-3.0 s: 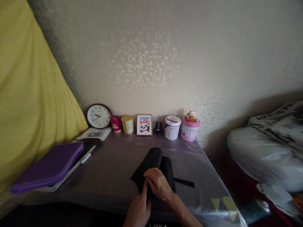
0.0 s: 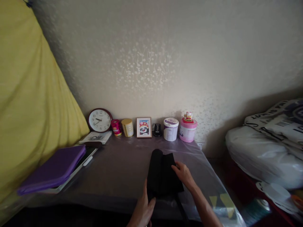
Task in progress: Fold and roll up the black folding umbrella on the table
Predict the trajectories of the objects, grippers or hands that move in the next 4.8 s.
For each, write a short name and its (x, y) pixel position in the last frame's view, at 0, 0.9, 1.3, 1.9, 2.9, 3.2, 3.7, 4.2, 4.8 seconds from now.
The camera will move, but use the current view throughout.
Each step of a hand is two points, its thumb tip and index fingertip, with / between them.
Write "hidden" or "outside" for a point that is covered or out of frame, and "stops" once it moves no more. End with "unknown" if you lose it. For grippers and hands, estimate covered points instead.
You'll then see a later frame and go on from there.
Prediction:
left hand: (157, 195)/(145, 179) (154, 197)/(144, 181) (154, 202)/(148, 179) (153, 199)/(146, 179) (154, 196)/(145, 179) (154, 196)/(145, 179) unknown
right hand: (173, 165)/(172, 163) (149, 164)/(151, 160) (149, 166)/(148, 166) (151, 170)/(147, 171) (175, 167)/(174, 166) (169, 169)/(169, 165) (151, 162)/(153, 156) (146, 167)/(146, 166) (147, 168)/(145, 170)

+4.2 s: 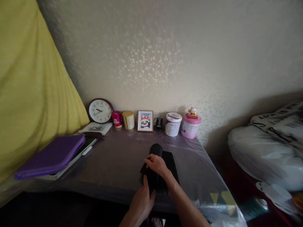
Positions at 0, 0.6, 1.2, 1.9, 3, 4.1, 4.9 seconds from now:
left hand: (153, 190)/(145, 175) (152, 190)/(146, 169) (151, 191)/(145, 172) (152, 189)/(145, 172) (151, 190)/(145, 172) (149, 189)/(144, 171) (148, 186)/(141, 172)
right hand: (146, 160)/(146, 159) (148, 161)/(145, 163) (151, 152)/(149, 153) (175, 157)/(174, 157) (153, 158)/(154, 152) (149, 165)/(144, 163) (168, 149)/(166, 148)

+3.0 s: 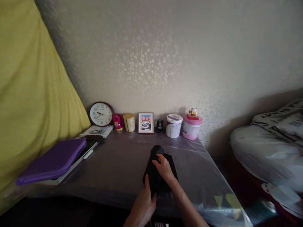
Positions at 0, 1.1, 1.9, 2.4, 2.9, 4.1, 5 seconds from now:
right hand: (154, 161)/(156, 155) (150, 167)/(145, 166) (169, 151)/(167, 150) (172, 165)/(170, 163) (160, 171)/(162, 164) (146, 171)/(141, 167) (149, 158)/(145, 156)

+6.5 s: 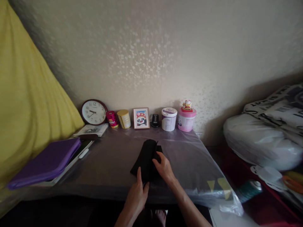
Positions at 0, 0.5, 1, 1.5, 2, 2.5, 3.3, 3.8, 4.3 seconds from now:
right hand: (155, 159)/(156, 152) (144, 160)/(144, 154) (141, 167)/(138, 167) (141, 175)/(137, 177) (146, 166)/(140, 164) (147, 145)/(144, 142) (155, 149)/(155, 148) (149, 153)/(151, 147) (150, 151)/(146, 150)

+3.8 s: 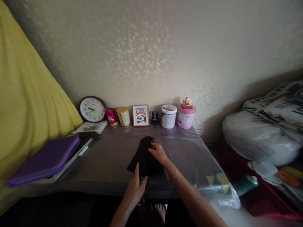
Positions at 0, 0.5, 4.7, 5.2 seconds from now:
left hand: (146, 175)/(137, 164) (146, 175)/(137, 164) (157, 188)/(160, 192) (158, 187)/(159, 182)

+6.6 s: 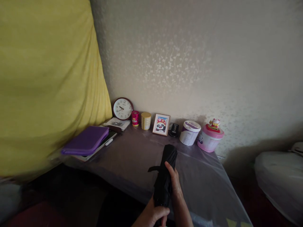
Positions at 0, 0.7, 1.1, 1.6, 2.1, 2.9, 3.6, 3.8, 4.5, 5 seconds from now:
left hand: (168, 208)/(169, 195) (168, 210)/(167, 192) (153, 202)/(151, 179) (148, 195)/(151, 173) (148, 195)/(151, 173) (146, 189)/(152, 173) (146, 192)/(151, 173) (148, 196)/(150, 173) (150, 196)/(152, 172) (150, 195)/(155, 174)
right hand: (167, 163)/(165, 163) (168, 165)/(165, 164) (163, 165)/(170, 162) (165, 166)/(166, 163) (167, 173)/(166, 176) (165, 166)/(164, 169) (161, 164)/(161, 166) (169, 162)/(168, 165) (176, 171)/(172, 173) (175, 172)/(171, 174)

